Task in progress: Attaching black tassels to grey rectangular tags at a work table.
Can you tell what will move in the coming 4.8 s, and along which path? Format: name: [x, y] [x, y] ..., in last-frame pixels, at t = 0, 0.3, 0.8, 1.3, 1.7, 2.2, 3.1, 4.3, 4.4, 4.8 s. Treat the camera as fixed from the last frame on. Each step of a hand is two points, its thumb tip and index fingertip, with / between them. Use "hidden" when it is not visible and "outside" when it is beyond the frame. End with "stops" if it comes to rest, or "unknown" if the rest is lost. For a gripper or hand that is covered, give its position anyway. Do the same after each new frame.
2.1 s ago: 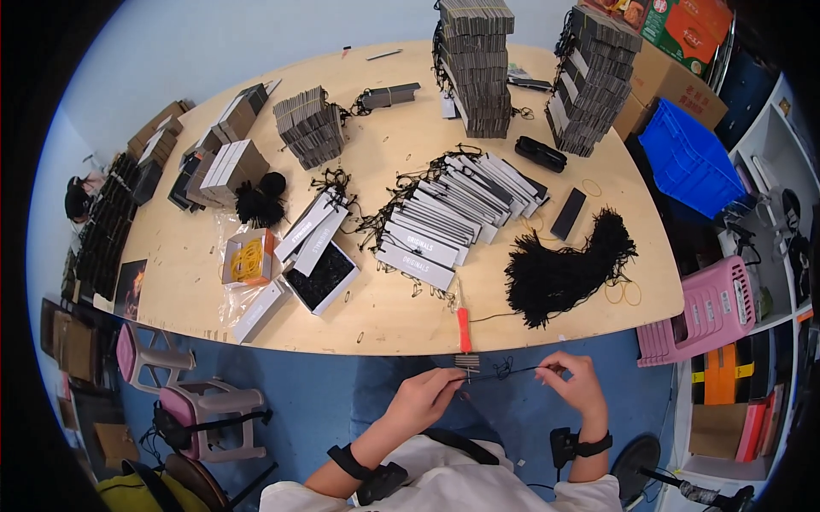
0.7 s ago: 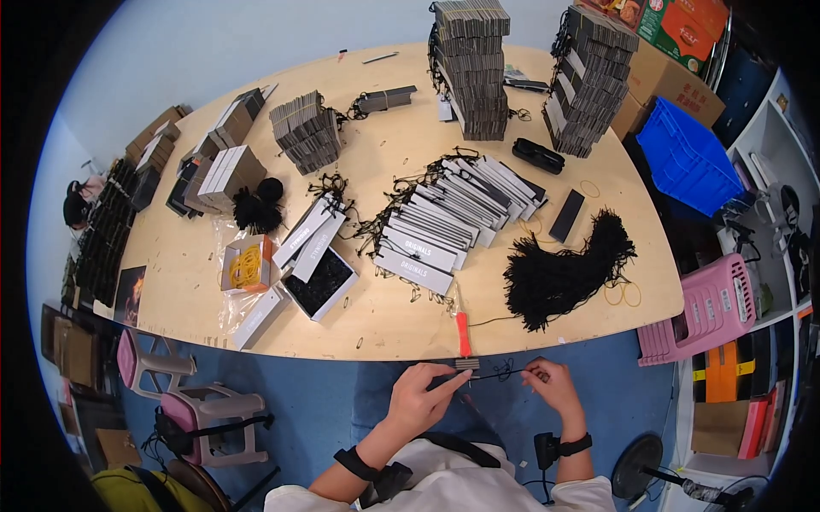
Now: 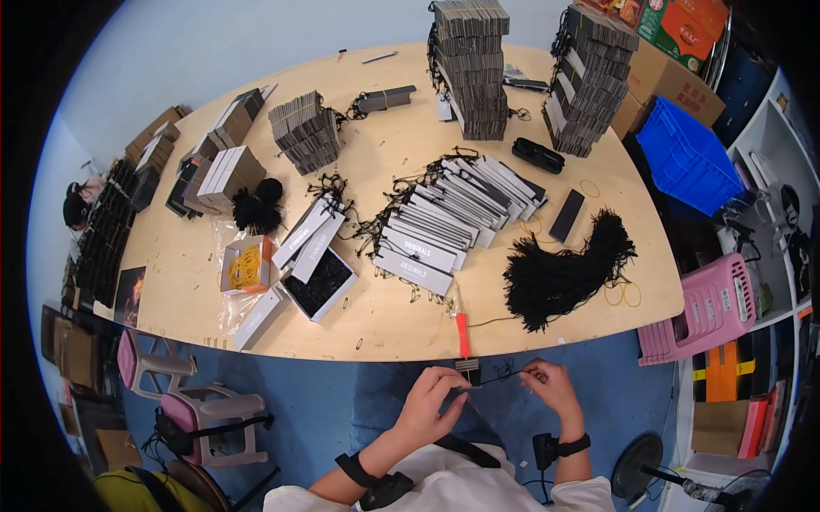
grey rectangular tag: [471, 375] [472, 381] [476, 385] [474, 405] [475, 417] [463, 413] [410, 309] [407, 285] [400, 267] [425, 250]
black tassel cord: [495, 380] [495, 382] [490, 385] [481, 408] [475, 438] [417, 382] [352, 315] [351, 302] [357, 283] [382, 253]
left hand: [461, 395]/[467, 384] [462, 400]/[467, 391] [462, 394]/[463, 389] [472, 414]/[476, 409] [465, 437]/[476, 436] [398, 362]/[392, 359] [308, 323]/[302, 320] [319, 325]/[313, 322] [319, 325]/[311, 322] [319, 322]/[317, 312]
right hand: [521, 376]/[523, 375] [520, 375]/[520, 374] [508, 388]/[511, 385] [482, 411]/[488, 403] [465, 437]/[489, 414] [455, 438]/[452, 415] [433, 321]/[420, 291] [431, 293]/[445, 274] [429, 278]/[443, 263] [442, 265]/[450, 260]

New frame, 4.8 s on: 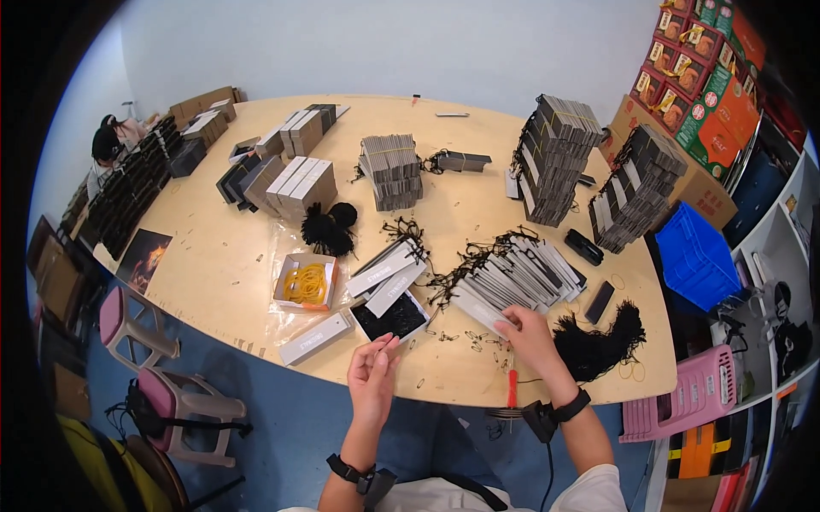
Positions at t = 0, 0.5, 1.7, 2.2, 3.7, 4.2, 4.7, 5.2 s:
grey rectangular tag: [484, 311] [493, 305] [502, 305] stops
black tassel cord: hidden hidden hidden [555, 347] [496, 400] [489, 405] stops
left hand: [382, 356]/[382, 347] [380, 359]/[381, 352] [415, 383]/[410, 379] [406, 372]/[401, 375] [480, 403]/[486, 394] [484, 414]/[491, 408] [485, 408]/[484, 402] [486, 408]/[486, 403]
right hand: [497, 327]/[502, 324] [516, 317]/[524, 311] [562, 344]/[569, 343] [553, 343]/[555, 341] [496, 399]/[496, 379] [494, 407]/[487, 399] [502, 403]/[497, 403] [497, 408]/[493, 408]

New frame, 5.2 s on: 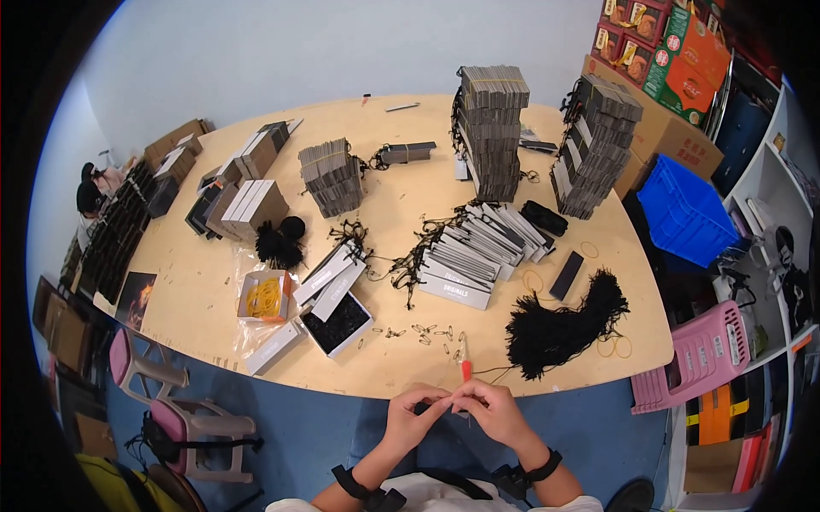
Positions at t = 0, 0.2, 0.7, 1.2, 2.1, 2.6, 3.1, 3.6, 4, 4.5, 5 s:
black tassel cord: [452, 399] [448, 399] [450, 396] [453, 393] [453, 395] [454, 394] [456, 400] [450, 394] [458, 395] [488, 378] [479, 393]
left hand: [447, 401]/[448, 396] [446, 400]/[447, 394] [445, 398]/[443, 391] [441, 394]/[438, 379] [445, 400]/[443, 378] [444, 402]/[444, 384] [450, 400]/[448, 399] [440, 398]/[443, 398] [412, 379]/[414, 376] [393, 374]/[394, 373] [421, 391]/[419, 391]
right hand: [457, 400]/[454, 401] [453, 400]/[449, 397] [452, 399]/[454, 393] [459, 396]/[458, 385] [459, 397]/[459, 385] [461, 392]/[460, 388] [457, 398]/[461, 392] [449, 402]/[449, 389] [509, 409]/[498, 407] [593, 377]/[585, 371] [557, 378]/[542, 398]

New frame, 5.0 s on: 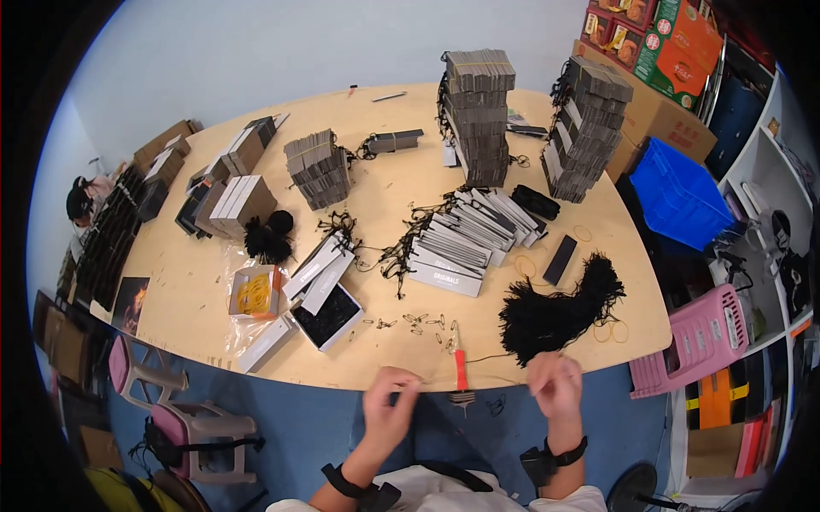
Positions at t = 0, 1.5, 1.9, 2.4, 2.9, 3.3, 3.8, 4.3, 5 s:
black tassel cord: [474, 383] [464, 404] [467, 406] [460, 409] [476, 405] [473, 403] [460, 404] [460, 403] [448, 394]
left hand: [415, 383]/[413, 382] [457, 406]/[461, 401] [459, 411]/[464, 404] [458, 413]/[462, 409] [463, 413]/[473, 395] [463, 412]/[467, 401] [449, 401]/[456, 396] [457, 411]/[463, 407] [432, 389]/[445, 391]
right hand: [554, 366]/[539, 386] [463, 407]/[468, 402] [465, 409]/[468, 402] [462, 409]/[467, 404] [484, 401]/[490, 396] [480, 402]/[484, 398] [465, 407]/[470, 403] [464, 403]/[463, 400] [459, 395]/[461, 395]

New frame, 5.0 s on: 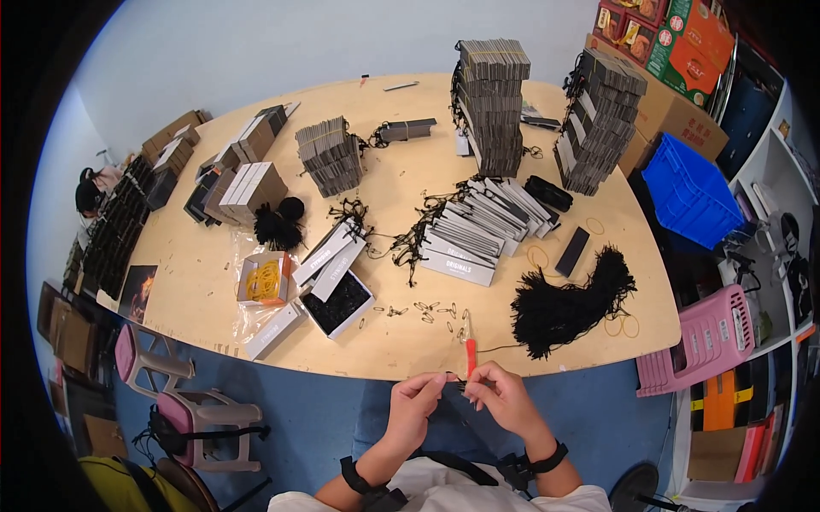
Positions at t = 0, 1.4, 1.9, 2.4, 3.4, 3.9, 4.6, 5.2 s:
left hand: [442, 378]/[455, 380] [451, 386]/[457, 397] [452, 391]/[455, 402] [454, 390]/[461, 402] [445, 384]/[451, 391] [462, 394]/[464, 388] [447, 381]/[457, 384] [464, 396]/[469, 401]
right hand: [469, 386]/[471, 385] [464, 389]/[466, 391] [464, 394]/[467, 393] [466, 393]/[469, 391] [483, 381]/[486, 379] [469, 395]/[476, 388] stops

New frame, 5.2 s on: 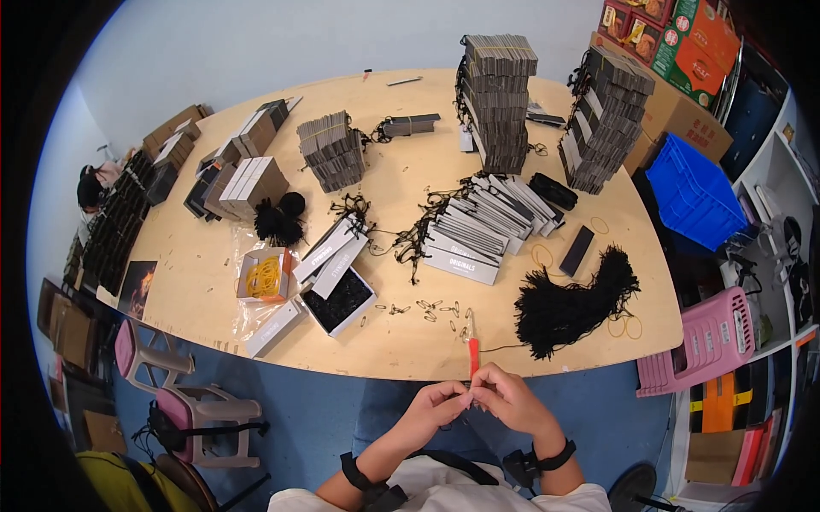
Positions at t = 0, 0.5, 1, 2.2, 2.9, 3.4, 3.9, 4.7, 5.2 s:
left hand: [466, 396]/[471, 401] [462, 388]/[464, 397] [455, 384]/[463, 393] [460, 379]/[459, 389] [464, 381]/[457, 385] [460, 379]/[465, 390] [463, 384]/[467, 396] [465, 383]/[471, 394] [462, 380]/[463, 394]

